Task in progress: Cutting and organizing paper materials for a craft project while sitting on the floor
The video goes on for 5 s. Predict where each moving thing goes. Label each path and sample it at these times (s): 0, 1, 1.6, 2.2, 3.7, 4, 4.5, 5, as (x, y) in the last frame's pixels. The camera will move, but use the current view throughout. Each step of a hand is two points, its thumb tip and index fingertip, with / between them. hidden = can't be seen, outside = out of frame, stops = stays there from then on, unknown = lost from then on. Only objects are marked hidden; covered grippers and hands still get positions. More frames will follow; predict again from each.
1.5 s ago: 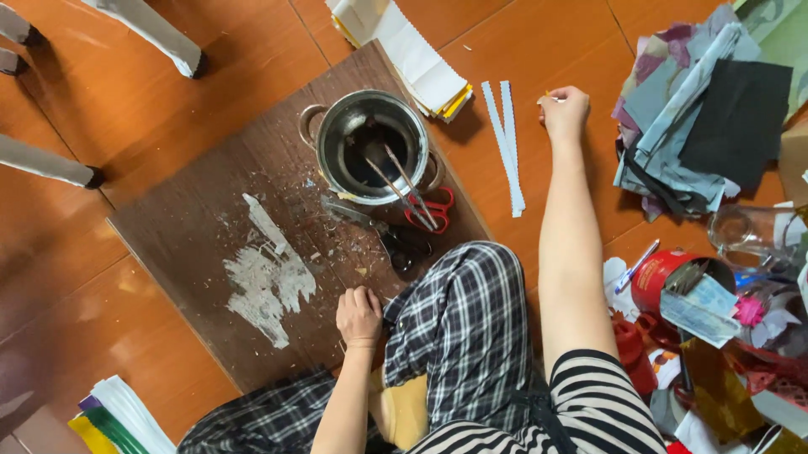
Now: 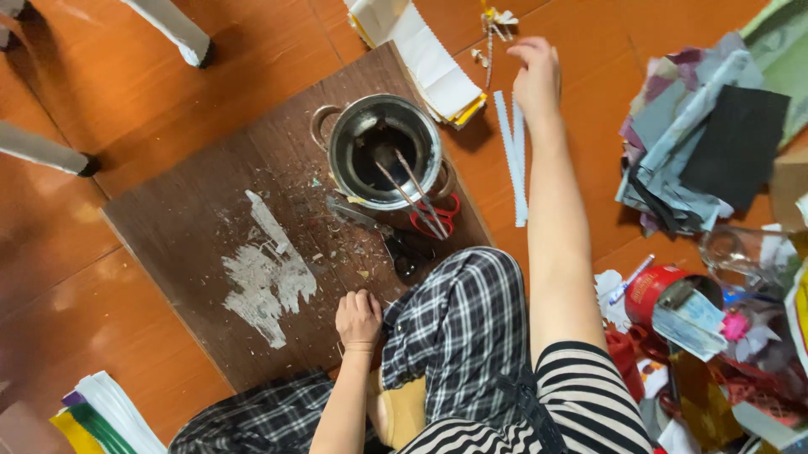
bunch of grey and purple sheets: (669, 149) (669, 149) (669, 149) (649, 207) (637, 208) (633, 200) (650, 183) (606, 198)
left hand: (367, 293)/(364, 291) (484, 371)/(497, 344) (491, 342)/(503, 330) (496, 338)/(509, 328) (495, 334)/(508, 322) (497, 333)/(510, 321) (500, 331)/(510, 318) (501, 328)/(514, 317)
right hand: (530, 69)/(508, 52) (495, 283)/(490, 276) (581, 228)/(587, 211) (588, 221)/(594, 205) (590, 221)/(574, 225) (597, 199)/(580, 205) (713, 182)/(700, 177) (567, 202)/(562, 205)

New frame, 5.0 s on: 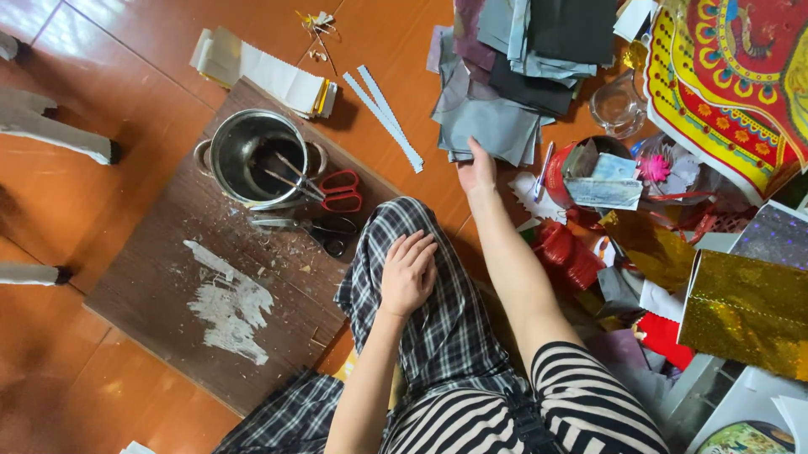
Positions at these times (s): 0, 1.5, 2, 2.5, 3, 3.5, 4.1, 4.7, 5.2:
bunch of grey and purple sheets: (485, 107) (456, 119) (456, 109) (462, 106) (463, 110) (467, 109) (467, 110) (471, 109) (474, 111)
right hand: (469, 130)/(471, 135) (423, 83)/(419, 89) (429, 126)/(430, 107) (432, 114)/(433, 106) (426, 131)/(434, 130) (435, 127)/(438, 127) (424, 138)/(432, 121) (439, 119)/(439, 106) (442, 132)/(441, 126)

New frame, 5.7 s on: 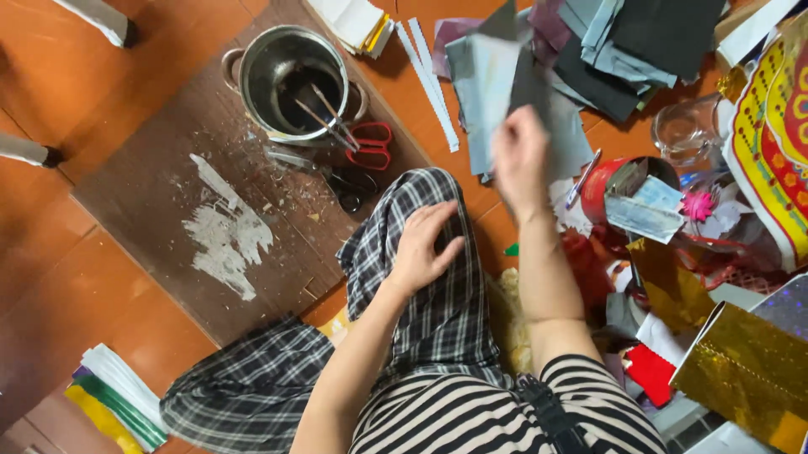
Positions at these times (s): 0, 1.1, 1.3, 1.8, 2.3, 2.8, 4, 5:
blue-grey panda-print sheet: (495, 88) (318, 258) (317, 262) (311, 267) (255, 259) (290, 231) stops
blue-grey panda-print sheet: (495, 88) (322, 258) (321, 261) (316, 265) (275, 243) (329, 201) (338, 199) (336, 194)
bunch of grey and purple sheets: (520, 111) (517, 88) (564, 69) (581, 23) stops
left hand: (460, 239)/(456, 204) (304, 289)/(297, 283) (303, 292)/(296, 285) (294, 304)/(287, 290) (262, 297)/(243, 284) (288, 268)/(274, 251) (272, 254)/(291, 256) (290, 251)/(296, 244)
right hand: (500, 127)/(498, 136) (500, 70)/(513, 72) (594, 33)/(613, 22) (532, 61)/(537, 22) (326, 219)/(318, 208) (335, 198)/(333, 183) (286, 271)/(290, 242) (293, 261)/(296, 255)

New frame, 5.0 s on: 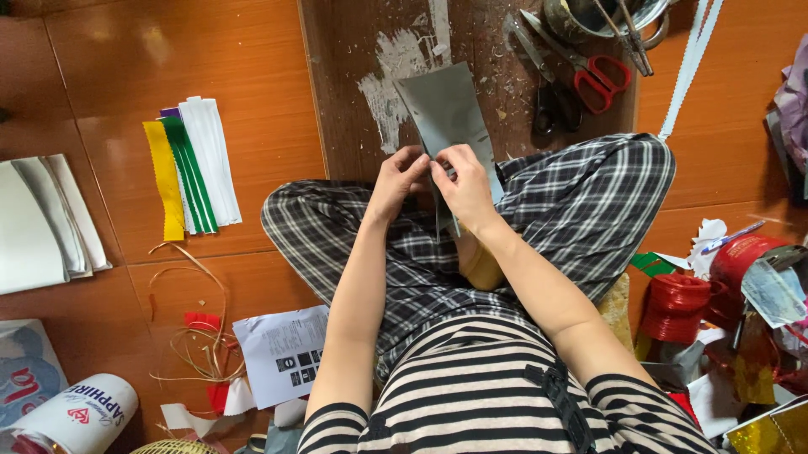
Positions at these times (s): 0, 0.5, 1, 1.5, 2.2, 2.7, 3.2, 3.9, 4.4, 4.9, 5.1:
blue-grey panda-print sheet: (442, 141) (440, 146) (411, 162) (404, 181) (404, 157) (416, 127) (417, 118) (423, 100) (422, 55) (421, 101) (422, 101)
blue-grey panda-print sheet: (449, 129) (452, 131) (453, 133) (798, 94) outside stops
left hand: (427, 154)/(429, 152) (419, 156)/(426, 153) (412, 165)/(412, 161) (371, 189)/(371, 177) (376, 162)/(360, 153) (388, 137)/(378, 124) (394, 128)/(393, 114) (373, 104)/(377, 106) (372, 108)/(376, 109) (389, 139)/(382, 143) (386, 132)/(380, 138)
right hand: (431, 165)/(435, 162) (437, 162)/(440, 164) (453, 165)/(453, 168) outside (717, 93)/(714, 90) (466, 116)/(463, 105) (468, 101)/(464, 99) (476, 73)/(479, 83) (480, 79)/(480, 80) (463, 114)/(472, 120) (466, 106)/(475, 118)

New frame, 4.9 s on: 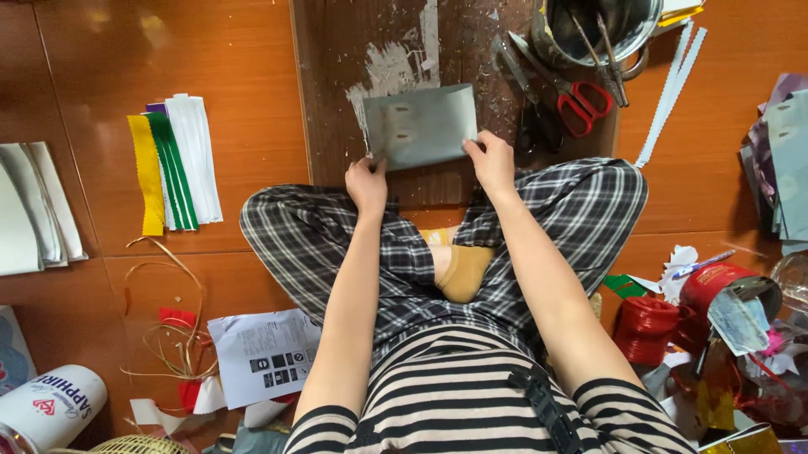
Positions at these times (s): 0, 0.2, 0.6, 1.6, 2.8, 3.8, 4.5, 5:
blue-grey panda-print sheet: (420, 126) (422, 126) (419, 126) (421, 125) (423, 134) (419, 132) (442, 144) (437, 126)
left hand: (385, 161)/(378, 165) (383, 154)/(376, 160) (382, 148)/(361, 137) (404, 168)/(402, 129) (385, 137)/(360, 128) (393, 145)/(384, 144) (406, 154)/(403, 151) (399, 148)/(376, 129)
right hand: (462, 143)/(471, 149) (466, 136)/(475, 148) (463, 137)/(475, 138) (450, 177)/(443, 155) (458, 180)/(461, 156) (452, 173)/(447, 147) (470, 119)/(466, 97) (432, 148)/(430, 145)

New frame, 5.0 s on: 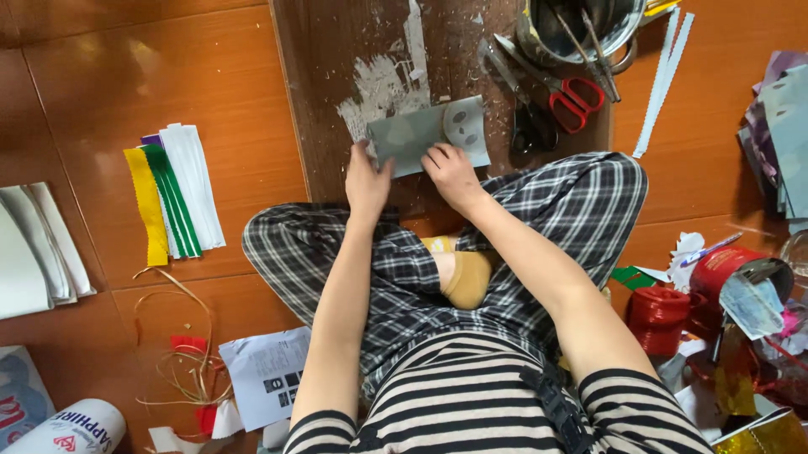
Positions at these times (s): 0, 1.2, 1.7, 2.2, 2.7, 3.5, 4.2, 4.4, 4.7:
left hand: (391, 162)/(367, 144) (390, 151)/(378, 150) (419, 147)/(413, 119) (413, 147)/(419, 125) (430, 169)/(427, 142) (390, 154)/(393, 139) (407, 151)/(413, 121) (392, 155)/(400, 127) (384, 158)/(383, 126)
right hand: (425, 159)/(422, 156) (467, 131)/(478, 128) (470, 130)/(477, 113) (452, 157)/(451, 126) (443, 120)/(422, 90) (431, 152)/(415, 138) (429, 155)/(440, 115) (446, 144)/(468, 106) (448, 144)/(456, 108)

